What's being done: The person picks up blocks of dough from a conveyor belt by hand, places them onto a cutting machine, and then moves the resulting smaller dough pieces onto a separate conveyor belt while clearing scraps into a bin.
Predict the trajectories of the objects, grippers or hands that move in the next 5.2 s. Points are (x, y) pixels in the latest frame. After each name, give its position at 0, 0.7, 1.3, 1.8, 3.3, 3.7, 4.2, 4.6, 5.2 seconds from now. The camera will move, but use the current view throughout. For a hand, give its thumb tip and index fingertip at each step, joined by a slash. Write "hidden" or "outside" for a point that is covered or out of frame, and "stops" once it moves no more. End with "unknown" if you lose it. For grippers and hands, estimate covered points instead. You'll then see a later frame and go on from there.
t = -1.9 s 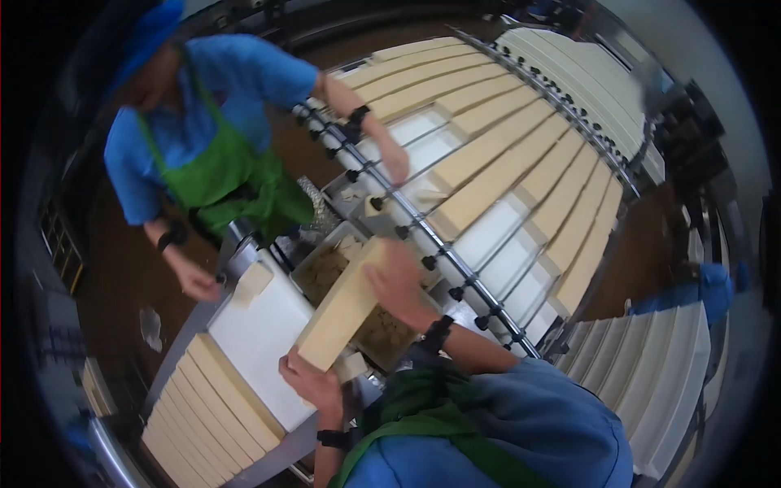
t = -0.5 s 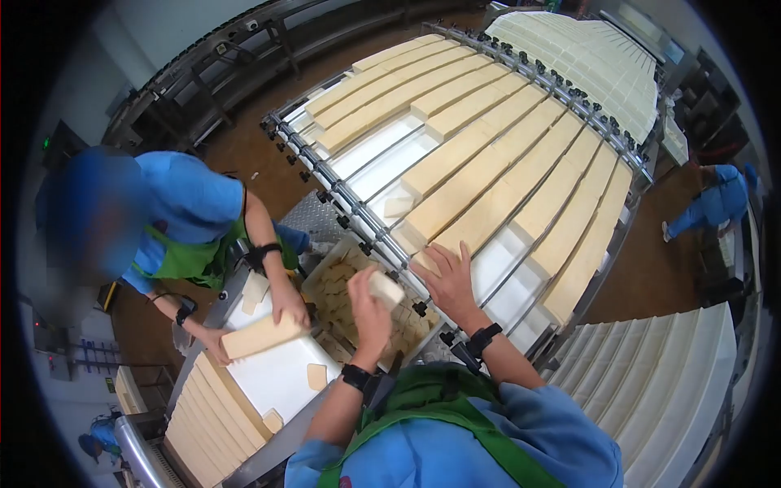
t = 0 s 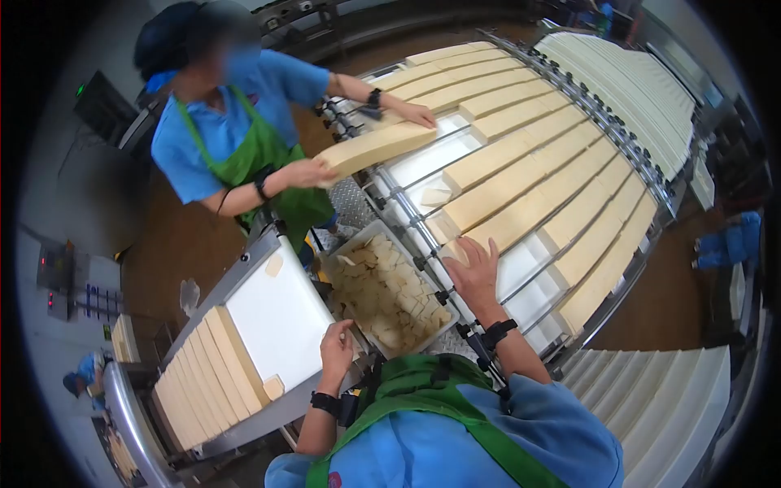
long dough block: hidden (220, 371) (220, 371) (220, 371) (223, 354) (254, 332) (405, 295) (509, 284) (557, 259)
thin dough slice: (332, 344) (330, 344) (332, 344) (329, 324) hidden hidden hidden hidden hidden
left hand: (348, 332)/(350, 321) (334, 350)/(333, 344) (338, 355)/(336, 348) (313, 362)/(314, 354) (261, 384)/(237, 385) (275, 370)/(251, 359) (367, 332)/(349, 299) (470, 315)/(465, 282) (470, 299)/(492, 266)
right hand: (448, 267)/(448, 262) (450, 267)/(444, 258) (450, 265)/(442, 257) (454, 266)/(442, 233) (239, 307)/(240, 291) (269, 295)/(277, 280) (470, 253)/(489, 242) (530, 244)/(537, 240) (474, 313)/(489, 280)

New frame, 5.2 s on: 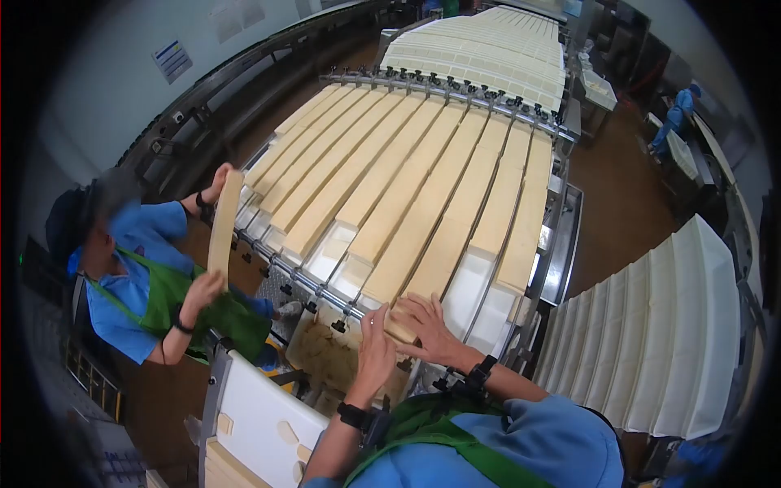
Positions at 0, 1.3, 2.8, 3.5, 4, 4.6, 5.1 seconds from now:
long dough block: (434, 268) (439, 265) (443, 263) (397, 248) hidden hidden hidden
left hand: (384, 340)/(387, 303) (321, 425)/(315, 417) (387, 351)/(388, 313) (297, 464)/(296, 456) outside outside (279, 485)/outside
right hand: (397, 348)/(396, 314) (397, 341)/(391, 337) (402, 336)/(387, 328) (386, 329)/(367, 306) (233, 450)/(219, 443) (221, 452)/(213, 444) (220, 450)/(216, 437)

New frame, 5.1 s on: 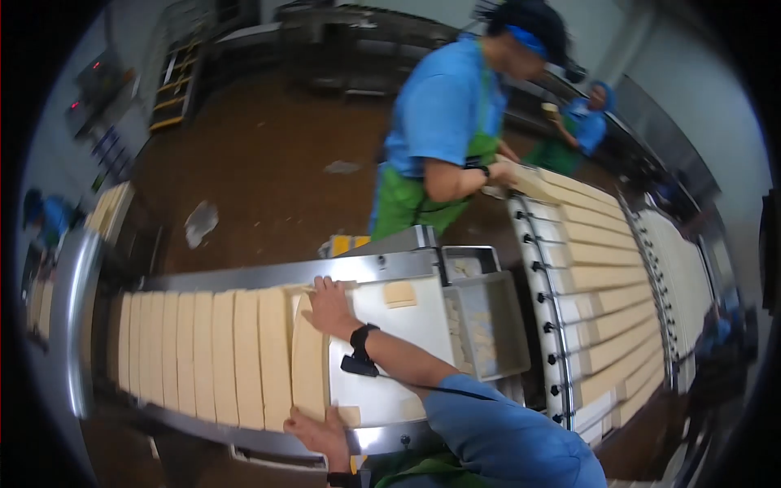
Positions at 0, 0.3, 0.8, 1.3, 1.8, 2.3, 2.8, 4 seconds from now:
long dough block: (310, 356) (350, 345) (356, 343) (393, 356) (518, 376) (609, 417) (617, 405) hidden
left hand: (333, 411)/(292, 409) (347, 401)/(310, 387) (352, 396)/(318, 372) (366, 400)/(343, 363) (444, 392)/(446, 369) (584, 448)/(591, 422) (585, 422)/(591, 399) (351, 427)/(315, 426)
right hand: (305, 315)/(315, 300) (371, 310)/(384, 289) (377, 303)/(388, 286) (416, 322)/(437, 308) (542, 367)/(558, 356) (628, 391)/(626, 389) (598, 406)/(612, 395) (367, 343)/(362, 320)

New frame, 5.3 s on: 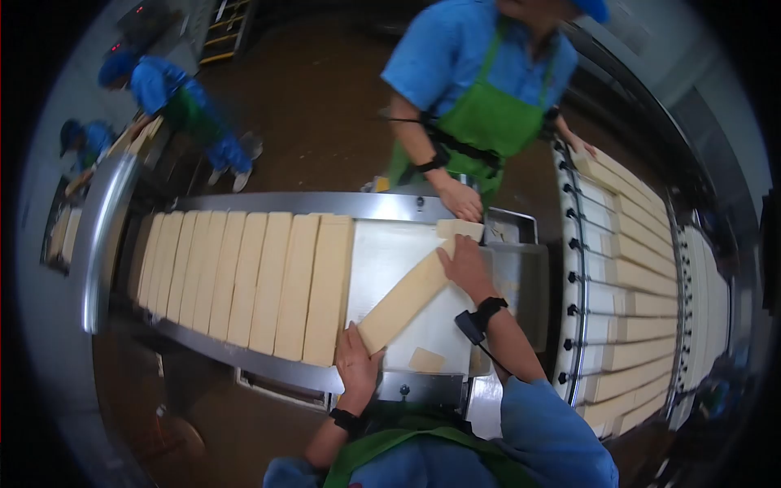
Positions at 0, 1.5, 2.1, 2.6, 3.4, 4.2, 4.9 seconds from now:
long dough block: (405, 296) (585, 448) (609, 446) (617, 443) (614, 434) hidden hidden
long dough block: (327, 290) (327, 290) (327, 290) (327, 290) (327, 290) (327, 290) (368, 300)
thin dough slice: (427, 361) (427, 361) (427, 361) (427, 361) (478, 368) hidden hidden
left hand: (381, 352)/(350, 321) (562, 461)/(570, 440) (573, 451)/(587, 430) (565, 449)/(591, 431) (502, 385)/(507, 366) (395, 367)/(356, 351) (403, 370)/(363, 350)
right hand: (438, 249)/(455, 238) (611, 422)/(610, 427) (603, 439)/(610, 435) (569, 454)/(593, 438) (560, 440)/(593, 426) (451, 301)/(452, 276) (379, 245)/(394, 227)

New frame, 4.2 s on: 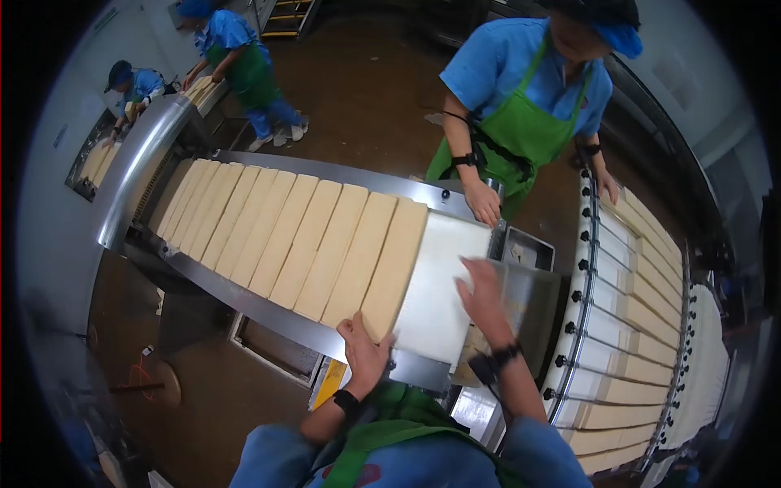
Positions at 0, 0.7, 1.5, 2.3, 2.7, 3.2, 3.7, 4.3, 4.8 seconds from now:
long dough block: (394, 268) (397, 266) (504, 298) (612, 328) (613, 330) (620, 331) (633, 339) hidden hidden
left hand: (389, 337)/(356, 312) (396, 343)/(364, 313) (443, 336)/(434, 307) (592, 332)/(609, 308) (594, 335)/(610, 308) (598, 321)/(604, 295) (589, 310)/(596, 290) (368, 340)/(344, 328) (362, 319)/(332, 302)
right hand: (457, 283)/(462, 260) (402, 222)/(418, 210) (532, 278)/(551, 268) (625, 324)/(627, 336) (628, 324)/(631, 336) (620, 323)/(634, 322) (595, 321)/(610, 309) (475, 274)/(474, 257) (380, 215)/(384, 207)

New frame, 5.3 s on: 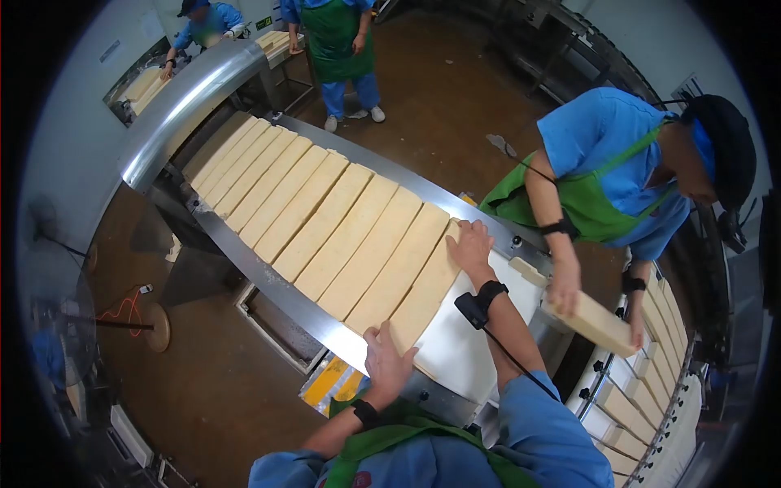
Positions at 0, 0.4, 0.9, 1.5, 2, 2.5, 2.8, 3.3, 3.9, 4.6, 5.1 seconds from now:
long dough block: (427, 290) (444, 301) (480, 319) (599, 422) (600, 424) (615, 434) (613, 431) hidden hidden hidden (608, 430)
long dough block: hidden hidden hidden hidden hidden hidden hidden (434, 295) (413, 284) (469, 313) (536, 363)
left hand: (414, 351)/(386, 324) (421, 351)/(401, 323) (435, 349)/(427, 316) (577, 426)/(602, 405) (591, 435)/(611, 410) (593, 417)/(602, 398) (586, 411)/(596, 396) (432, 366)/(431, 355) (400, 344)/(374, 317) (427, 343)/(418, 307) (471, 361)/(481, 331)
right hand: (448, 238)/(459, 226) (474, 261)/(489, 250) (518, 302)/(528, 304) (622, 426)/(625, 429) (619, 422)/(613, 432) (601, 419)/(614, 418) (588, 416)/(607, 409) (576, 384)/(598, 367) (436, 236)/(448, 220) (511, 287)/(530, 290) (556, 356)/(570, 357)

